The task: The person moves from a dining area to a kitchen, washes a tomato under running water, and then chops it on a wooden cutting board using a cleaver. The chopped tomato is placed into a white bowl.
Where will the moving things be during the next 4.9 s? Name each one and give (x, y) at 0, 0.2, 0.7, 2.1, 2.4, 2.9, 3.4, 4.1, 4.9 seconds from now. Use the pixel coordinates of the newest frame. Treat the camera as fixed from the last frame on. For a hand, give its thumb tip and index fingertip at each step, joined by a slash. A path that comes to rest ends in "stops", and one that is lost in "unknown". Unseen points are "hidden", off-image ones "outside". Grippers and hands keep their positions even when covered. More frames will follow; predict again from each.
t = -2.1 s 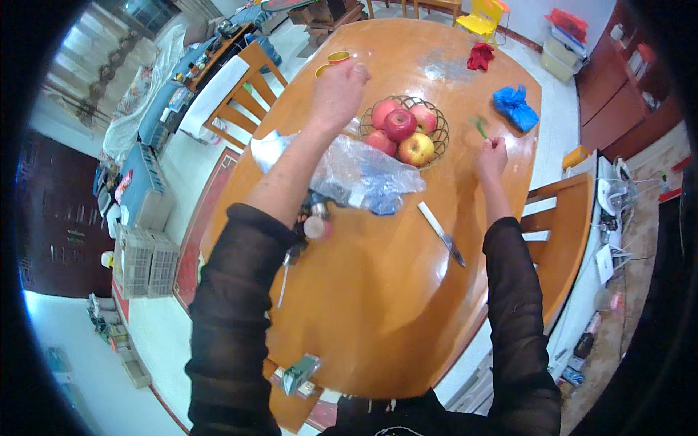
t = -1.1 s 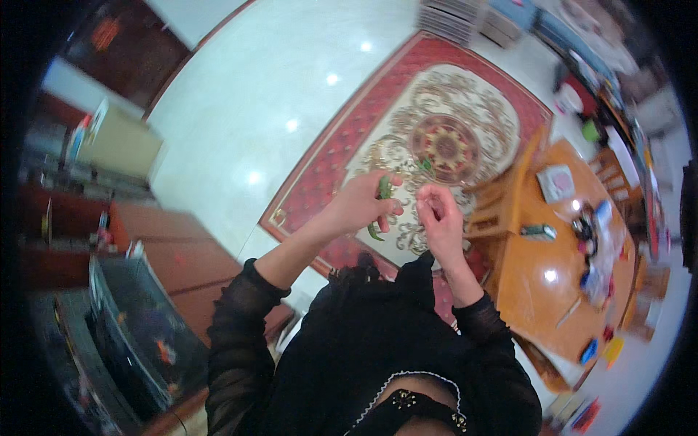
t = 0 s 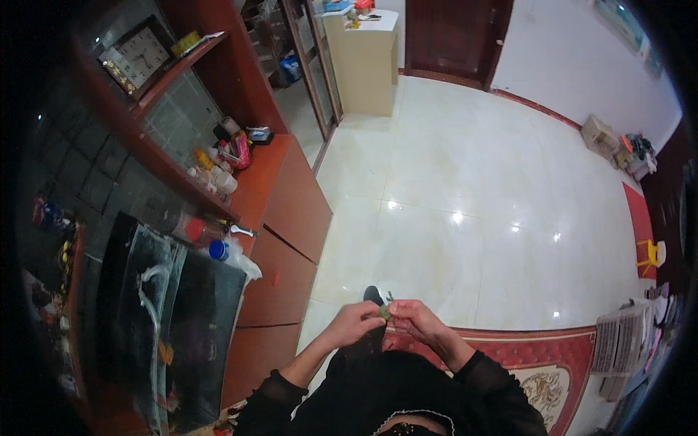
green chili pepper: (384, 312) (360, 217) (345, 122) (219, 127) (182, 142) (152, 142) (129, 174) (118, 165) (115, 156)
small leafy green sprig: (389, 299) (363, 211) (384, 81) (224, 114) (202, 129) (176, 140) (145, 154) hidden hidden
left hand: (383, 319)/(381, 315) (362, 226)/(362, 227) (341, 118)/(342, 117) (214, 129)/(215, 132) (178, 145)/(178, 147) (148, 145)/(148, 147) (125, 177)/(126, 179) (116, 167)/(115, 169) (113, 157)/(113, 157)
right hand: (391, 308)/(387, 314) (370, 212)/(365, 218) (389, 85)/(385, 87) (229, 112)/(230, 114) (205, 127)/(206, 128) (177, 140)/(179, 140) (146, 155)/(148, 154) (129, 161)/(130, 162) (130, 129)/(133, 127)

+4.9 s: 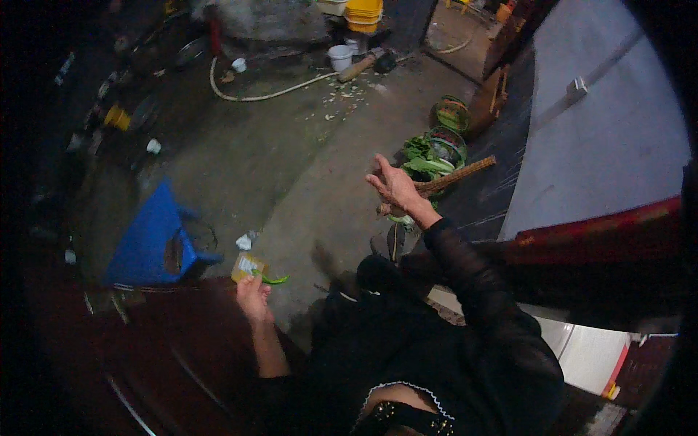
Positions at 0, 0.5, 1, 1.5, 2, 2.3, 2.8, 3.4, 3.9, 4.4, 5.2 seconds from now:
green chili pepper: (270, 280) (341, 153) (370, 74) (433, 24) (465, 19) (469, 33) (473, 39) (467, 1) outside outside outside
left hand: (258, 276)/(253, 277) (338, 147)/(331, 141) (367, 67)/(363, 64) (431, 22)/(429, 19) (439, 25)/(434, 25) (419, 45)/(410, 49) (435, 29)/(428, 30) outside outside outside outside
right hand: (368, 177)/(376, 170) (369, 148)/(366, 136) (404, 130)/(399, 137) (439, 29)/(441, 27) (468, 21)/(467, 22) (472, 34)/(471, 36) (474, 37)/(474, 40) (470, 2)/(470, 3) outside outside outside

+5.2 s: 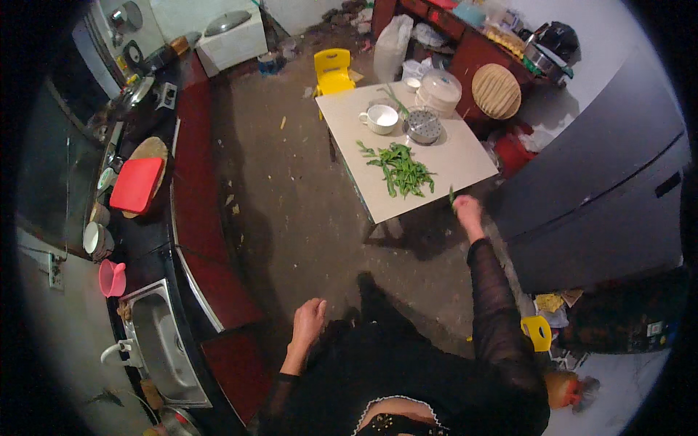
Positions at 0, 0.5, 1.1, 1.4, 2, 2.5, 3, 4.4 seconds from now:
red tomato: (180, 419) (180, 419) (180, 419) (180, 419) (180, 419) (191, 415) (188, 414) (147, 367)
left hand: (322, 305)/(319, 305) (323, 252)/(321, 259) (276, 284)/(274, 281) (211, 368)/(211, 365) (198, 419)/(193, 426) (201, 410)/(192, 417) (198, 412)/(193, 417) (152, 360)/(150, 363)
right hand: (451, 202)/(453, 199) (429, 179)/(431, 185) (317, 224)/(308, 220) (286, 245)/(278, 244) (223, 290)/(220, 292) (139, 330)/(146, 336) (142, 342)/(148, 345) (154, 336)/(144, 343)

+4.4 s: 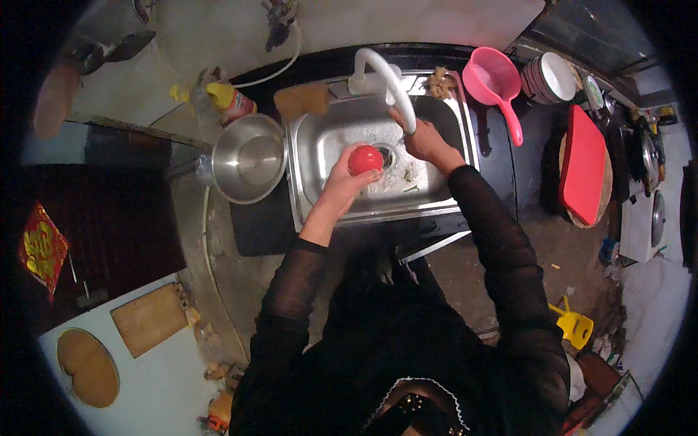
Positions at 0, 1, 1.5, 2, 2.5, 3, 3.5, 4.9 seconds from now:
red tomato: (365, 161) (402, 188) (397, 192) (392, 187) (393, 186) (398, 191) (389, 187) (396, 203)
left hand: (376, 170)/(367, 146) (409, 211)/(400, 167) (402, 211)/(398, 179) (400, 205)/(381, 167) (403, 206)/(383, 174) (402, 208)/(391, 184) (393, 202)/(377, 165) (399, 230)/(390, 173)
right hand: (404, 139)/(392, 113) (422, 194)/(424, 186) (419, 194)/(417, 197) (421, 190)/(418, 189) (412, 194)/(414, 193) (417, 195)/(415, 201) (430, 193)/(426, 194) (413, 215)/(420, 208)

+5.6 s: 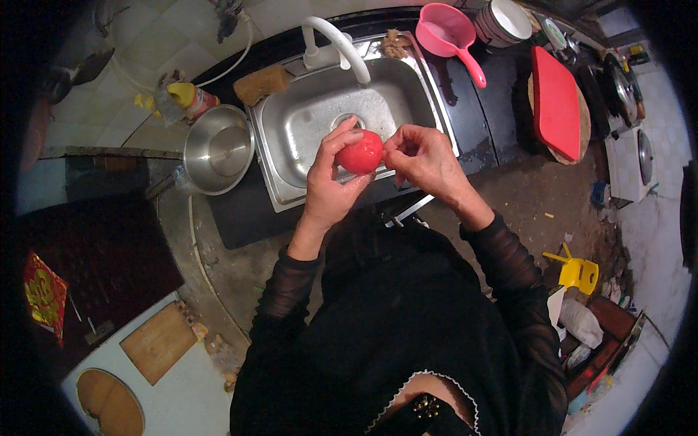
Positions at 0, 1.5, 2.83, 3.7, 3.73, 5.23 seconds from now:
red tomato: (360, 152) (363, 149) (344, 135) (357, 147) stops
left hand: (368, 177)/(357, 134) (370, 171)/(352, 132) (363, 158)/(330, 118) (366, 171)/(341, 126) (366, 171)/(342, 126) (366, 170)/(349, 122)
right hand: (386, 152)/(389, 154) (387, 150)/(388, 152) (374, 137)/(375, 140) (385, 140)/(382, 145) (386, 141)/(383, 147) (374, 151)/(380, 161)

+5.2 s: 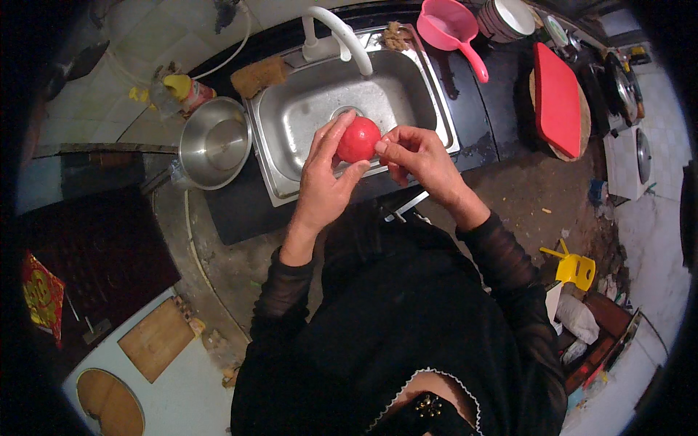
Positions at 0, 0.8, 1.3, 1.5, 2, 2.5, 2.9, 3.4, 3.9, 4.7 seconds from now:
red tomato: (358, 140) (355, 138) (354, 140) (357, 143) (351, 140) (346, 139) (345, 141) (348, 136) (353, 136) (376, 125)
left hand: (369, 165)/(352, 115) (358, 150)/(346, 117) (365, 165)/(346, 119) (361, 166)/(354, 123) (342, 150)/(341, 119) (350, 156)/(332, 114) (360, 161)/(338, 119) (350, 151)/(338, 113) (367, 156)/(345, 114) (374, 136)/(357, 101)
right hand: (377, 145)/(384, 155) (397, 145)/(393, 151) (376, 148)/(378, 153) (377, 148)/(379, 153) (388, 143)/(385, 148) (383, 144)/(383, 138) (371, 143)/(375, 137) (386, 132)/(387, 133) (379, 136)/(382, 127) (418, 122)/(415, 124)

